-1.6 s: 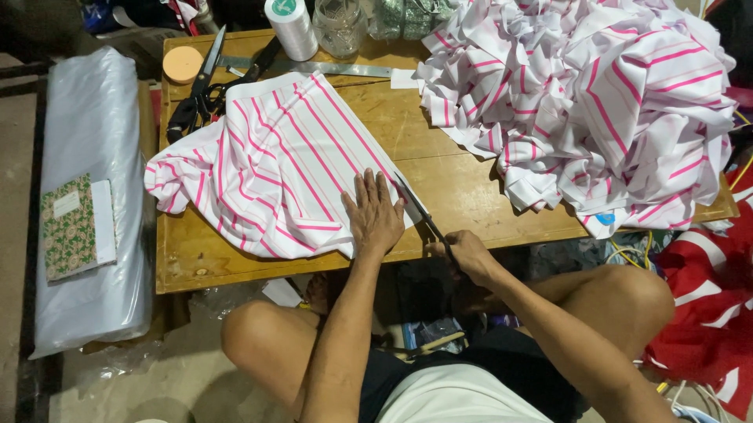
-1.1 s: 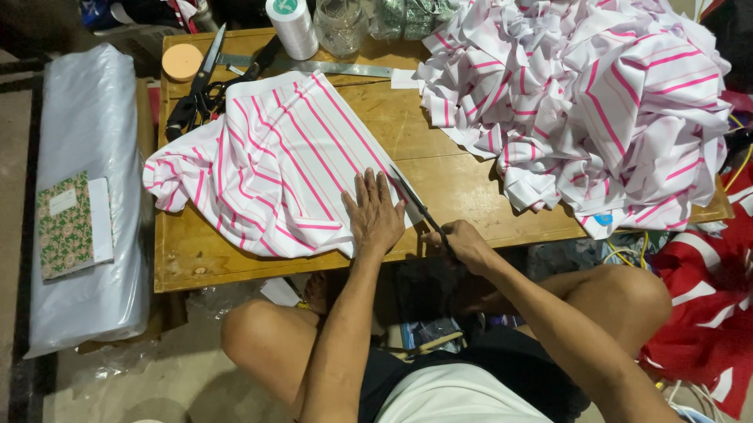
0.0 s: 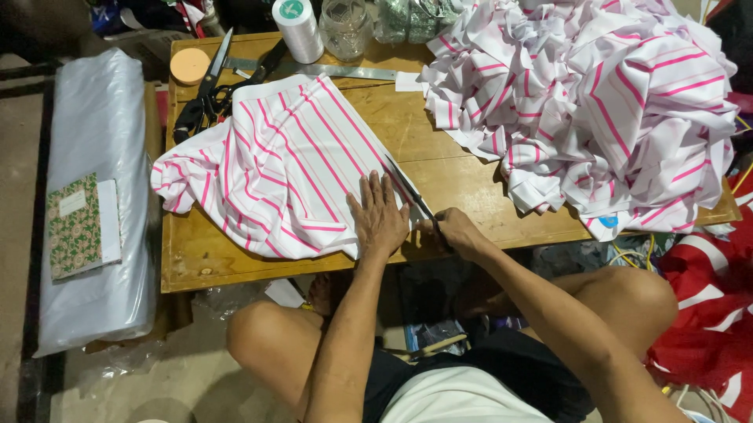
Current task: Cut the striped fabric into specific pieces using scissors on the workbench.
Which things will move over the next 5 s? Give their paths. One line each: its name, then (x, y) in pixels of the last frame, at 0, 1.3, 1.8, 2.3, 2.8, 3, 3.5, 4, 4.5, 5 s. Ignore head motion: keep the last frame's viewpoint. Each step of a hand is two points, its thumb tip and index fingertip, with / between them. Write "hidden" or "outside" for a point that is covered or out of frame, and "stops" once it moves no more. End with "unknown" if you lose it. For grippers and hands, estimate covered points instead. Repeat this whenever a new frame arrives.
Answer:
black tailor's scissors: (421, 204) (410, 194) (406, 185) (400, 176) (396, 170) (392, 166) (386, 160) (381, 153) (377, 147) (378, 146)
left hand: (407, 205)/(386, 175) (393, 218)/(386, 177) (394, 221)/(386, 178) (397, 220)/(386, 179) (398, 222)/(385, 182) (398, 225)/(386, 185) (399, 231)/(386, 189) (401, 227)/(390, 222) (397, 221)/(388, 211) (399, 222)/(388, 207)
right hand: (418, 222)/(427, 236) (412, 209)/(414, 219) (409, 202)/(409, 210) (400, 193)/(406, 204) (400, 187)/(399, 196) (394, 183)/(395, 192) (394, 178)/(389, 183) (385, 173)/(384, 179) (387, 166)/(380, 171) (386, 161)/(383, 166)

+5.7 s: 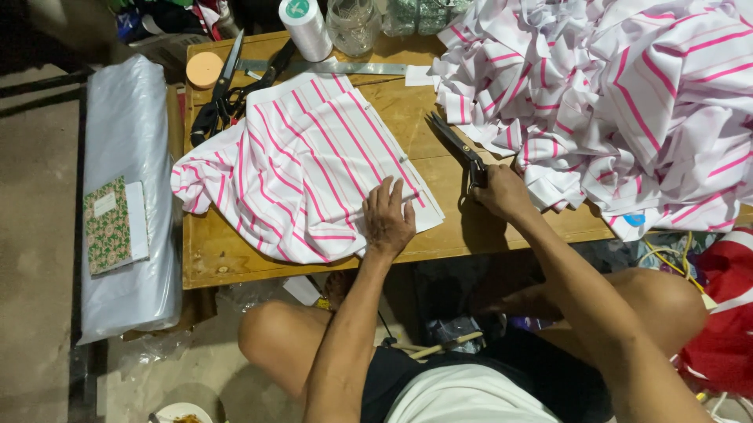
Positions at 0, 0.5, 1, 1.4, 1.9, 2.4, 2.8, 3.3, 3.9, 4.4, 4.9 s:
black tailor's scissors: (466, 155) (470, 157) (477, 164) (474, 167) (472, 171) (463, 244) (450, 248) (461, 254) (443, 239) (435, 237) (434, 237)
pink-striped white fabric piece: (304, 169) (312, 177) (316, 186) (312, 197) (310, 201) (308, 203) stops
left hand: (408, 201)/(401, 179) (389, 227)/(366, 186) (371, 222)/(346, 170) (373, 209)/(356, 162) (378, 218)/(355, 172) (384, 218)/(367, 170) (383, 219)/(368, 171) (393, 215)/(369, 171) (399, 216)/(381, 169) (400, 219)/(377, 169) (403, 212)/(377, 170)
right hand: (475, 191)/(489, 183) (484, 195)/(494, 181) (442, 228)/(430, 209) (491, 197)/(494, 188) (478, 208)/(495, 197) (463, 267)/(480, 274) (446, 264)/(462, 275) (473, 270)/(480, 287) (446, 248)/(454, 265) (427, 248)/(442, 263) (429, 251)/(443, 266)

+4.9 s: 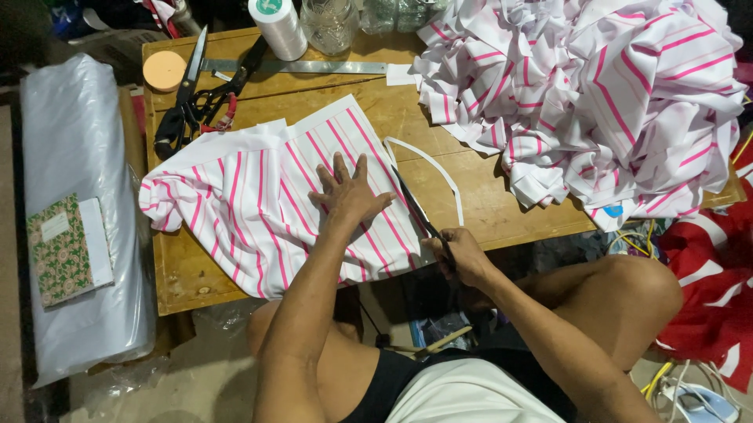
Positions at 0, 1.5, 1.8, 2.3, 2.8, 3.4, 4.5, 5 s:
black tailor's scissors: (427, 223) (421, 212) (420, 211) (416, 205) (407, 193) (401, 183) (392, 166) (390, 159)
left hand: (391, 200)/(361, 159) (396, 206)/(361, 158) (396, 207)/(362, 159) (398, 209)/(362, 160) (399, 210)/(362, 160) (389, 210)/(363, 161) stops
right hand: (421, 238)/(435, 251) (411, 221)/(424, 233) (409, 220)/(421, 231) (403, 213)/(420, 228) (403, 206)/(409, 219) (395, 198)/(402, 211) (383, 178)/(396, 191) (379, 170)/(391, 181)

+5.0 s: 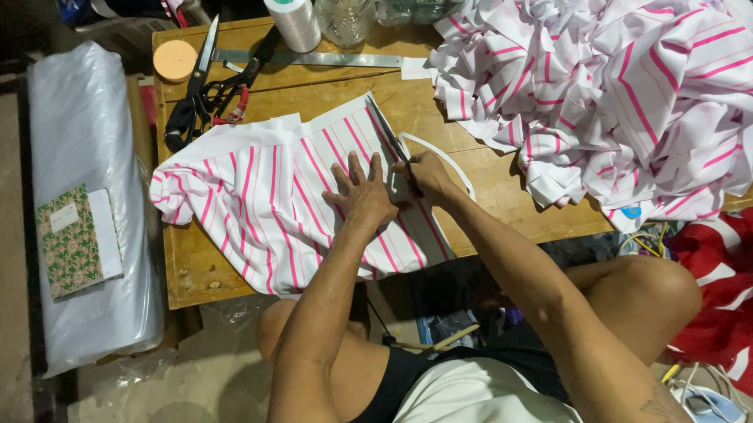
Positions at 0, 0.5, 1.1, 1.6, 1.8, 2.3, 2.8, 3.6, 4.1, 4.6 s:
black tailor's scissors: (401, 154) (399, 144) (396, 143) (413, 150) (458, 146) (493, 153) (481, 172) stops
pink-striped white fabric piece: (298, 195) (298, 195) (299, 196) (302, 196) (293, 199) (290, 200) (289, 201) (287, 202) (287, 215) (290, 219)
short thin white fabric strip: hidden hidden hidden (388, 130) (388, 130) (388, 130) (388, 130) (411, 181) hidden hidden
left hand: (399, 211)/(375, 158) (396, 212)/(375, 159) (395, 210)/(375, 158) (397, 208)/(368, 158) (378, 204)/(343, 154) (363, 201)/(336, 155) (365, 202)/(337, 156) (364, 200)/(338, 157) (359, 191)/(350, 171) (346, 151)/(338, 153)
right hand: (390, 165)/(402, 177) (390, 160)/(399, 170) (385, 154)/(396, 166) (401, 158)/(412, 167) (452, 168)/(455, 169) (492, 179)/(493, 175) (462, 185)/(462, 178) (440, 206)/(440, 199) (421, 237)/(413, 219) (426, 254)/(420, 226)

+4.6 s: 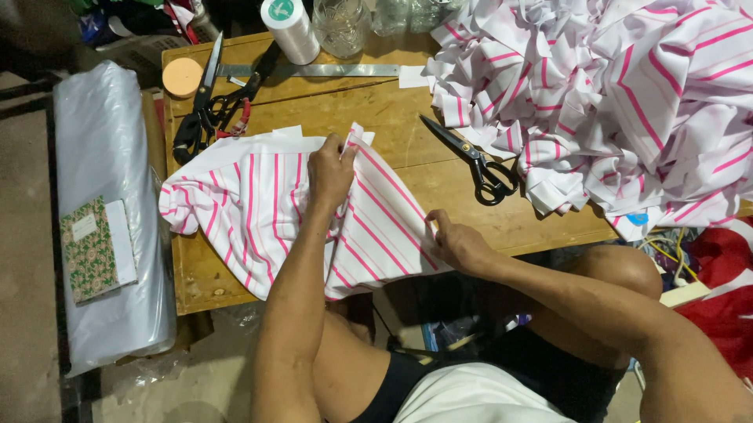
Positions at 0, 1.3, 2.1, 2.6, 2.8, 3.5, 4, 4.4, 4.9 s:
black tailor's scissors: (471, 154) (471, 154) (471, 154) (471, 154) (471, 154) (471, 154) (469, 151) (464, 140) (527, 235)
pink-striped white fabric piece: (300, 215) (311, 195) (248, 136) (251, 186) (276, 163) (287, 174) (283, 172) stops
left hand: (353, 147)/(346, 150) (405, 149)/(418, 154) outside unknown
right hand: (434, 249)/(429, 221) (417, 224)/(418, 201) (423, 206)/(422, 199) (427, 168)/(422, 157) (414, 163)/(413, 152) (413, 235)/(402, 211) (460, 193)/(462, 181) (468, 180)/(473, 168) (508, 251)/(523, 254)

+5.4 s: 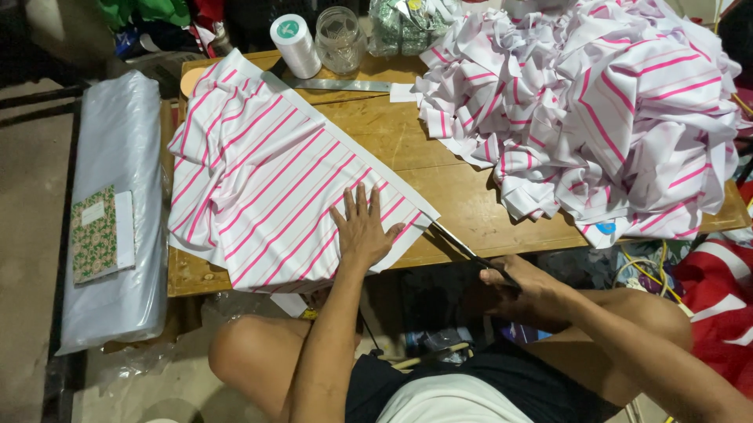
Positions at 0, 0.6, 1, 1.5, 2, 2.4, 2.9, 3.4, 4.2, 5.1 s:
black tailor's scissors: (476, 258) (467, 251) (455, 250) (452, 249) (443, 246) (429, 235) (415, 226) (401, 217) (389, 211) (381, 204)
right hand: (474, 268)/(492, 281) (467, 273)/(491, 281) (469, 278)/(495, 285) (471, 275)/(494, 283) (464, 271)/(483, 277) (451, 261)/(472, 267) (440, 251)/(458, 259) (427, 241)/(447, 249) (421, 232)/(437, 240) (417, 222)/(421, 229)

